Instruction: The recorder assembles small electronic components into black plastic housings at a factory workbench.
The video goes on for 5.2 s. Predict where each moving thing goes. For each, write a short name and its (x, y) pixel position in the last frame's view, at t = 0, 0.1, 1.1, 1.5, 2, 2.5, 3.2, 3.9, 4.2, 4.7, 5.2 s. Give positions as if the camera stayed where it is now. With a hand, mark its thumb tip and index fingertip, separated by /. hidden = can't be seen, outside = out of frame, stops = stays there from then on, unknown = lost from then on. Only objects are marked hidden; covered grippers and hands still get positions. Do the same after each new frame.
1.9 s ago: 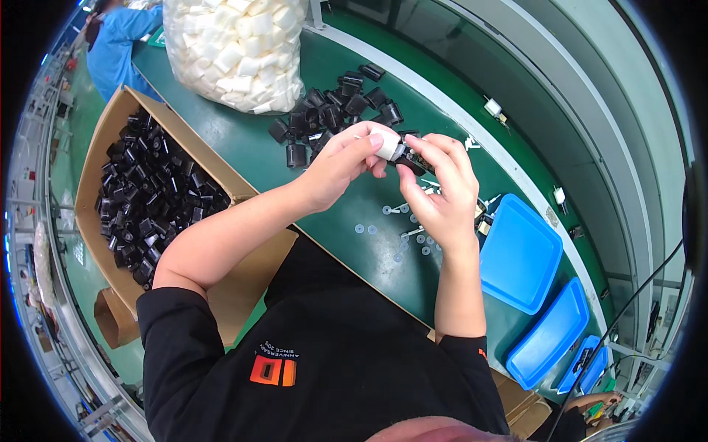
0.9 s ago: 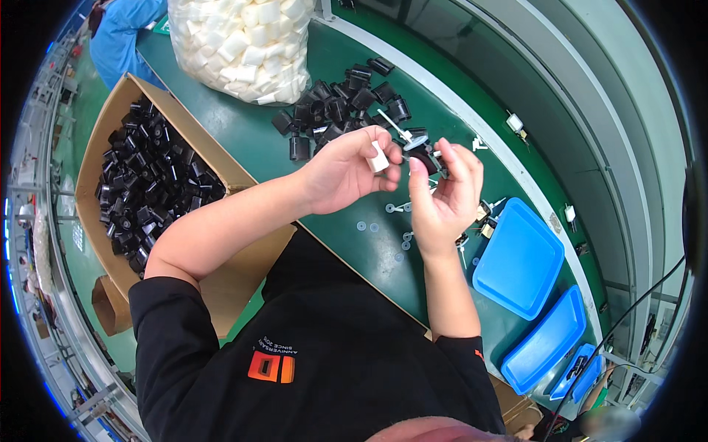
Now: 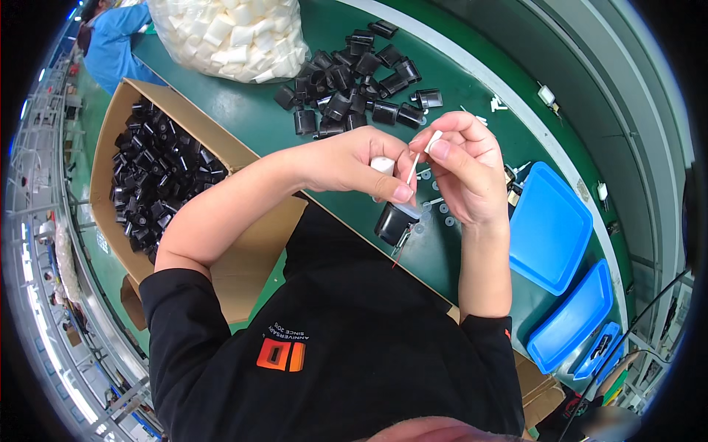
electronic module with circuit board and white stem: (397, 222) (396, 220) (395, 183) (383, 176) (381, 171) (380, 172) (382, 179) (413, 128) (407, 135) (400, 151) (430, 138)
white foam sleeve: (382, 166) (381, 164) (378, 166) (370, 159) (369, 155) (369, 156) (373, 148) (373, 122) (371, 107) (375, 106) (400, 108)
small white tube: (434, 141) (439, 133) (428, 133) (438, 145) (431, 151) (430, 154) (424, 154) hidden hidden hidden hidden
left hand: (407, 200)/(405, 196) (409, 196)/(402, 194) (412, 148)/(419, 154) (408, 145)/(430, 147) (405, 142)/(429, 149) (407, 142)/(430, 149) (403, 150)/(421, 146) (399, 109)/(406, 95) (376, 95)/(385, 71) (375, 114)/(385, 77) (401, 133)/(412, 86)
right hand: (441, 144)/(437, 121) (447, 139)/(442, 117) (430, 138)/(431, 117) (441, 155)/(443, 130) (433, 160)/(437, 137) (430, 162)/(434, 146) (429, 157)/(430, 135) (400, 141)/(426, 110) (397, 144)/(413, 116) (385, 151)/(403, 133) (413, 140)/(431, 124)

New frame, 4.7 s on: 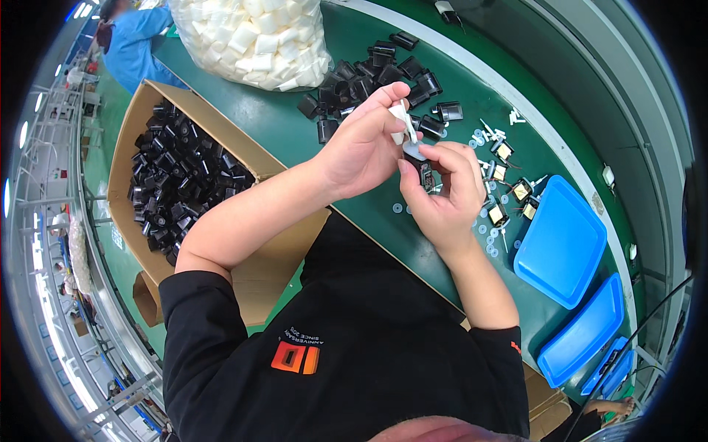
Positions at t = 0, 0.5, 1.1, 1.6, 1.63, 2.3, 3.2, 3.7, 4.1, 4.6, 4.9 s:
electronic module with circuit board and white stem: (421, 164) (451, 152) (466, 150) (473, 164) (476, 167) (408, 170) (417, 158) (421, 166) (437, 155) (506, 131) (481, 130)
white foam sleeve: (398, 119) (422, 122) (426, 140) (433, 152) (438, 150) (366, 178) (378, 166) (382, 166) (411, 165) (483, 135) (441, 130)
left hand: (398, 127)/(408, 91) (424, 147)/(434, 100) (418, 152)/(431, 134) (416, 171)/(422, 146) (418, 171)/(425, 140) (338, 209)/(340, 151) (354, 192)/(366, 145) (354, 171)/(378, 148) (333, 183)/(346, 151) (246, 170)/(249, 152) (237, 179)/(233, 168)
right hand: (407, 163)/(425, 147) (435, 153)/(452, 138) (465, 165)/(477, 112) (448, 181)/(461, 112) (454, 182)/(470, 107) (390, 196)/(398, 128) (399, 170)/(401, 133) (413, 198)/(412, 126) (422, 168)/(434, 115) (496, 155)/(505, 96) (454, 148)/(471, 90)

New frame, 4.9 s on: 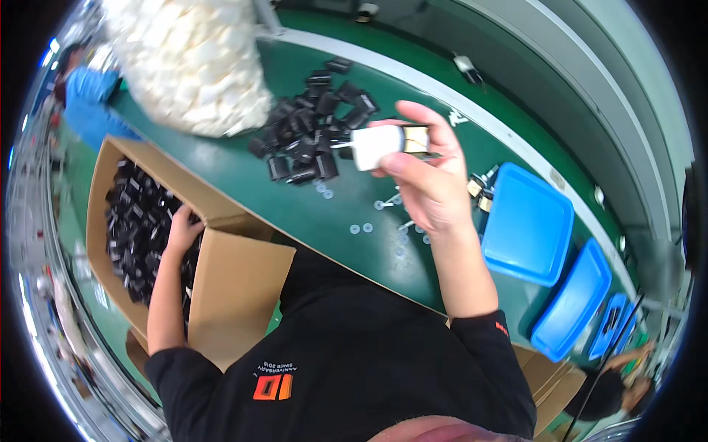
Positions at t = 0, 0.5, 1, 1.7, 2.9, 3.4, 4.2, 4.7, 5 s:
electronic module with circuit board and white stem: (414, 139) (425, 126) (455, 194) (425, 146) hidden hidden hidden hidden hidden
white foam sleeve: (376, 147) (383, 128) (401, 189) (390, 148) hidden hidden hidden hidden hidden
black plastic housing: hidden (119, 227) (341, 177) (347, 157) (396, 171) (400, 177) stops
left hand: (204, 220)/(199, 209) (133, 222)/(124, 202) (336, 203)/(349, 159) (350, 177)/(359, 133) (378, 200)/(383, 141) (382, 209)/(385, 149) stops
right hand: (390, 161)/(400, 104) (408, 137)/(414, 95) (407, 212)/(441, 168) (392, 163)/(415, 126) (395, 155)/(375, 134) (397, 155)/(389, 142) (414, 157)/(380, 141) stops

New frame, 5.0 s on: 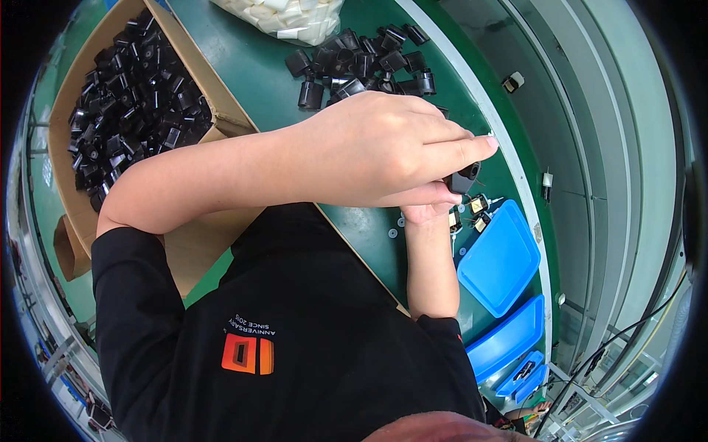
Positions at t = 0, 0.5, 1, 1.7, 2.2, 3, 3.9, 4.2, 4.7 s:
electronic module with circuit board and white stem: hidden hidden (424, 102) (432, 116) hidden hidden hidden hidden hidden
black plastic housing: (464, 177) (456, 145) (431, 132) (449, 146) (534, 155) hidden hidden hidden hidden
electronic module with white foam sleeve: (512, 82) (512, 82) (512, 82) (512, 82) (512, 82) (542, 125) (588, 192) (562, 194) (491, 173)
black plastic housing: hidden hidden hidden hidden hidden hidden (211, 69) (367, 114) (411, 123)
left hand: (439, 200)/(486, 146) (431, 170)/(479, 132) (413, 178)/(450, 65) (439, 183)/(461, 111) (353, 114)/(400, 32) (209, 108)/(216, 85) (172, 87)/(169, 46) (343, 147)/(360, 78) (385, 109)/(406, 95)
right hand: (468, 158)/(446, 126) (483, 157)/(466, 101) (422, 165)/(432, 98) (453, 167)/(436, 112) (530, 158)/(542, 151) (534, 119)/(539, 124) (547, 186)/(560, 144) (533, 187)/(540, 146) (469, 178)/(489, 152)

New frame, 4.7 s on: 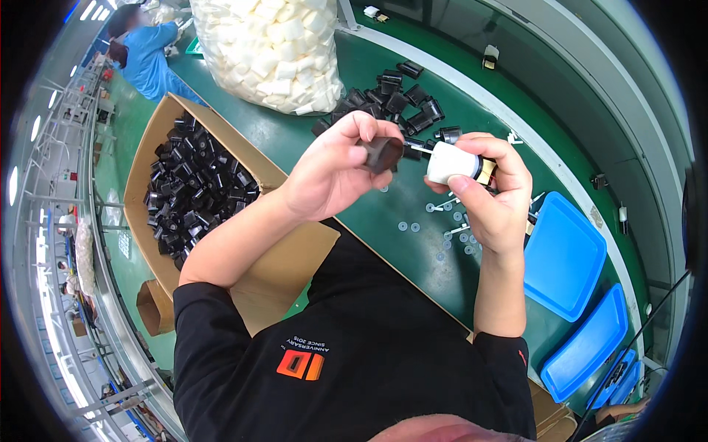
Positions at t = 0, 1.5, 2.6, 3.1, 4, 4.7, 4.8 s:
electronic module with white foam sleeve: (460, 167) hidden hidden (390, 138) hidden hidden hidden
black plastic housing: (383, 154) (449, 199) (441, 192) (432, 161) (569, 143) hidden hidden
electronic module with white foam sleeve: (490, 56) (490, 56) (490, 56) (490, 56) (490, 56) (547, 106) (546, 102)
left hand: (355, 151)/(373, 133) (435, 217)/(448, 157) (432, 219)/(441, 163) (424, 207)/(399, 99) (258, 140)/(252, 103) (257, 206)/(254, 191) (262, 209)/(256, 196)
right hand: (452, 179)/(462, 149) (460, 172)/(436, 159) (465, 186)/(430, 156) (428, 191)/(414, 128) (563, 148)/(569, 134) (554, 99)/(565, 103) (551, 98)/(564, 96)

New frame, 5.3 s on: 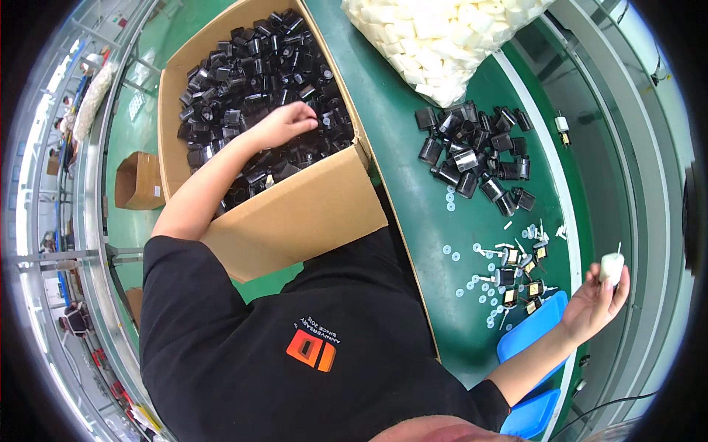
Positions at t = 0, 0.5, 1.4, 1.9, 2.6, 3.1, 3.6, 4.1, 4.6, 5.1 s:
electronic module with white foam sleeve: (611, 271) (599, 302) (542, 244) (538, 237) hidden hidden hidden hidden (525, 189) (528, 194)
black plastic housing: (333, 142) (382, 166) (505, 218) (507, 218) (525, 258) (524, 257) (524, 259) (524, 224) (532, 225) (530, 226)
left hand: (315, 125)/(313, 120) (370, 184)/(402, 144) (498, 234)/(532, 210) (497, 236)/(532, 211) (508, 268)/(548, 241) (510, 272)/(547, 244) (515, 274)/(546, 242) (510, 243)/(554, 215) (503, 243)/(539, 165) (497, 239)/(537, 173)
right hand: (607, 285)/(621, 267) (573, 311)/(603, 279) (526, 247)/(546, 235) (519, 236)/(538, 218) (531, 231)/(526, 213) (529, 222)/(518, 203) (530, 238)/(519, 216) (533, 246)/(543, 197) (528, 246)/(528, 181) (533, 249)/(530, 187)

